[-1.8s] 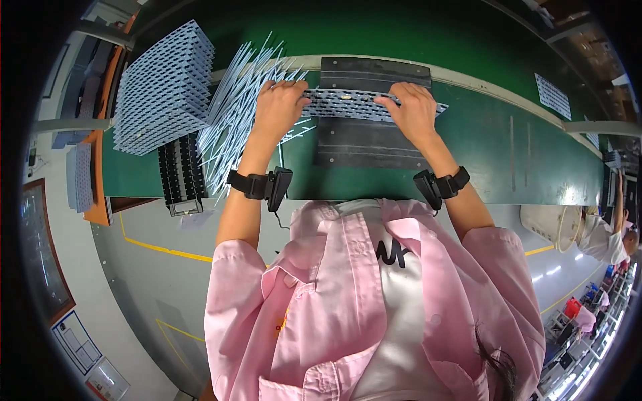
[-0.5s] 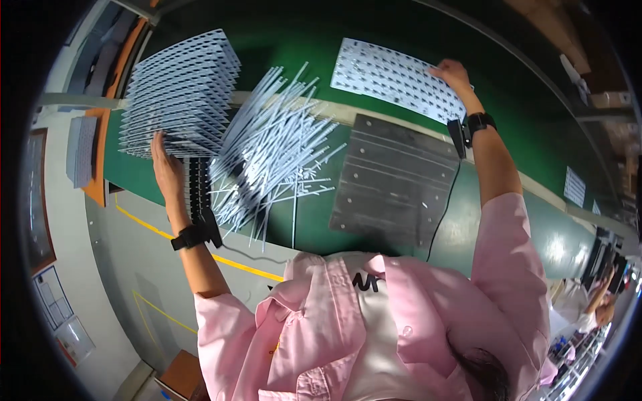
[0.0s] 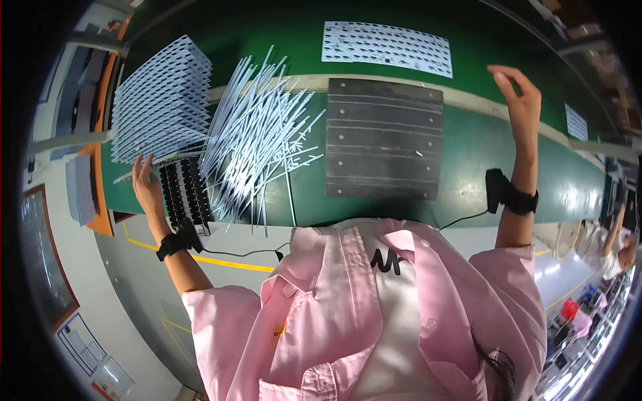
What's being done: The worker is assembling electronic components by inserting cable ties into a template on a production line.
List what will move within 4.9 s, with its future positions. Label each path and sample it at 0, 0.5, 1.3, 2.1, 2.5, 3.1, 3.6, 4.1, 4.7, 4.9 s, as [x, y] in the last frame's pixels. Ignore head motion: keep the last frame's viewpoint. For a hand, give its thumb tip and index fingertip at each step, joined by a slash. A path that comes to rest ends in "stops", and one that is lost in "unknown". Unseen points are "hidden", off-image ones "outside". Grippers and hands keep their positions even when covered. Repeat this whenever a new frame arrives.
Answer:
white keyboard circuit board: [160, 163] [161, 158] [173, 157] [489, 174] [364, 120] [487, 176] [369, 122] [450, 147] [357, 123] [380, 125]
left hand: [149, 173]/[148, 152] [147, 168]/[139, 158] [153, 167]/[153, 159] [277, 203]/[274, 184] [279, 185]/[272, 159] [289, 170]/[286, 145] [313, 123]/[315, 91] [313, 132]/[310, 110] [299, 138]/[293, 110] [322, 119]/[322, 98]
right hand: [493, 74]/[490, 69] [472, 175]/[472, 171] [458, 176]/[462, 169] [509, 168]/[515, 168] [390, 106]/[405, 102] [509, 162]/[515, 160] [402, 115]/[416, 115] [482, 139]/[492, 139] [380, 108]/[391, 102] [406, 116]/[418, 112]

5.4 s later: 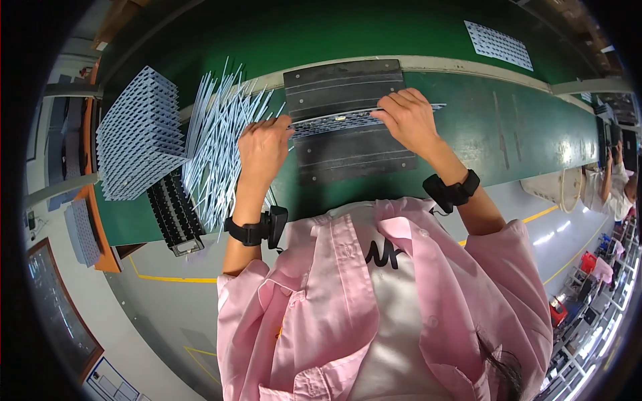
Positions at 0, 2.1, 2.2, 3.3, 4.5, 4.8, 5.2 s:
white keyboard circuit board: [341, 122] [323, 117] [322, 118] [323, 101] [426, 23] stops
white keyboard circuit board: hidden hidden hidden hidden [320, 116] [452, 121] [311, 115]
left hand: [290, 131]/[285, 126] [250, 125]/[244, 106] [255, 124]/[251, 106] [280, 91]/[275, 79] [304, 100]/[320, 81] [273, 131]/[269, 109] [269, 108]/[266, 89]
right hand: [375, 111]/[389, 110] [346, 112]/[362, 108] [345, 113]/[362, 108] [335, 75]/[347, 64] [354, 96]/[360, 79] [479, 104]/[485, 104] [329, 100]/[343, 90]

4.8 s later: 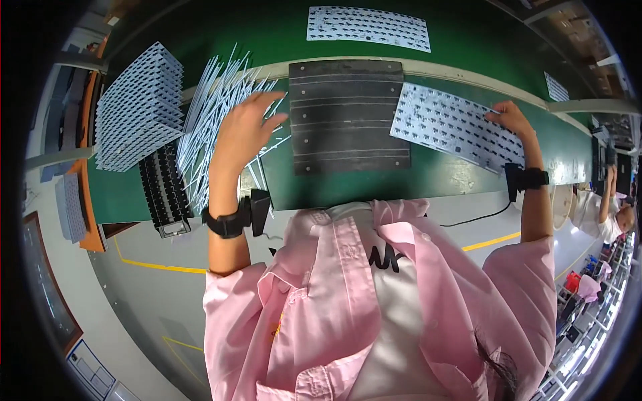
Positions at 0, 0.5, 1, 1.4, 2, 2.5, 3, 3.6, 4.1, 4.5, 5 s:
white keyboard circuit board: [457, 126] [325, 105] [331, 116] [337, 107] [382, 78] [335, 105] [322, 112] [328, 46] [337, 34] stops
white keyboard circuit board: hidden hidden hidden hidden hidden hidden hidden hidden [141, 164] [245, 115] [441, 115]
left hand: [287, 114]/[285, 92] [281, 94]/[282, 75] [293, 121]/[286, 117] [306, 107]/[299, 96] [307, 91]/[300, 78] [211, 174]/[206, 167] [280, 117]/[279, 100] [174, 103]/[162, 81] [127, 173]/[126, 163] [245, 111]/[258, 97] [227, 152]/[223, 136]
right hand: [483, 114]/[489, 114] [343, 93]/[357, 85] [359, 113]/[373, 112] [368, 99]/[378, 95] [420, 73]/[430, 67] [369, 99]/[384, 95] [353, 104]/[367, 100] [355, 34]/[366, 34] [386, 22]/[388, 18] [315, 92]/[311, 73] [468, 99]/[476, 102]

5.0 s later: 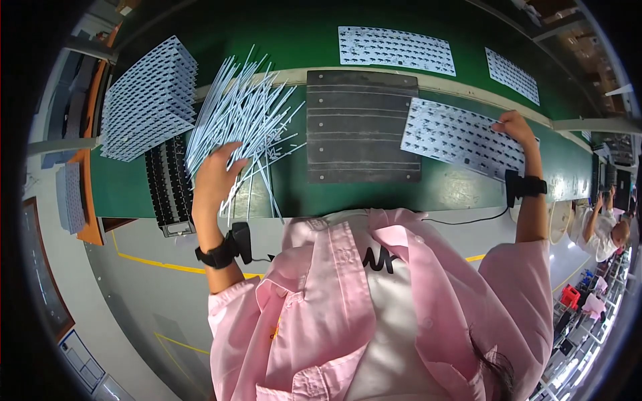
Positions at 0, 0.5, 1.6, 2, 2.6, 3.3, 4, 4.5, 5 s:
white keyboard circuit board: [464, 138] [338, 109] [359, 108] [385, 92] [341, 120] [345, 107] [356, 51] [387, 45] [387, 45]
white keyboard circuit board: hidden hidden hidden hidden hidden hidden [147, 138] [222, 104] [451, 140]
left hand: [248, 159]/[244, 142] [289, 94]/[286, 74] [316, 80]/[314, 60] [289, 141]/[290, 137] [250, 136]/[244, 118] [307, 104]/[305, 84] [145, 153]/[139, 132] [196, 113]/[205, 102] [267, 131]/[268, 114]
right hand: [492, 125]/[499, 128] [367, 91]/[378, 86] [385, 87]/[393, 84] [422, 94]/[435, 93] [374, 115]/[388, 112] [370, 96]/[384, 91] [384, 34]/[390, 32] [364, 46]/[361, 27] [482, 125]/[488, 125]

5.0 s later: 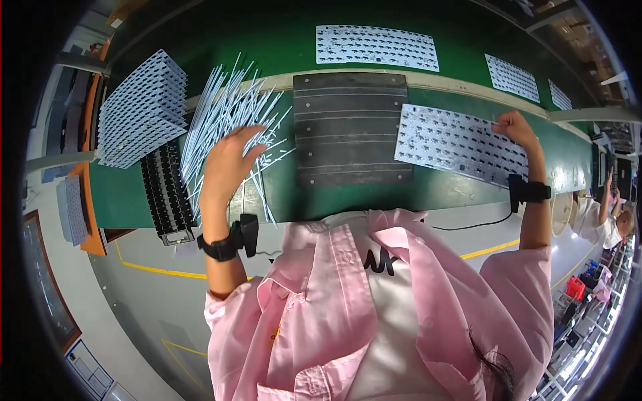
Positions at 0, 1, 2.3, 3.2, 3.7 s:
white keyboard circuit board: [461, 143] [335, 125] [330, 104] [307, 117] [305, 118]
left hand: [265, 146]/[266, 127] [292, 127]/[284, 120] [285, 93]/[280, 70] [208, 161]/[200, 145] [273, 120]/[266, 111]
right hand: [493, 126]/[499, 126] [372, 116]/[382, 114] [356, 79]/[365, 76] [340, 105]/[350, 104] [337, 108]/[345, 105]

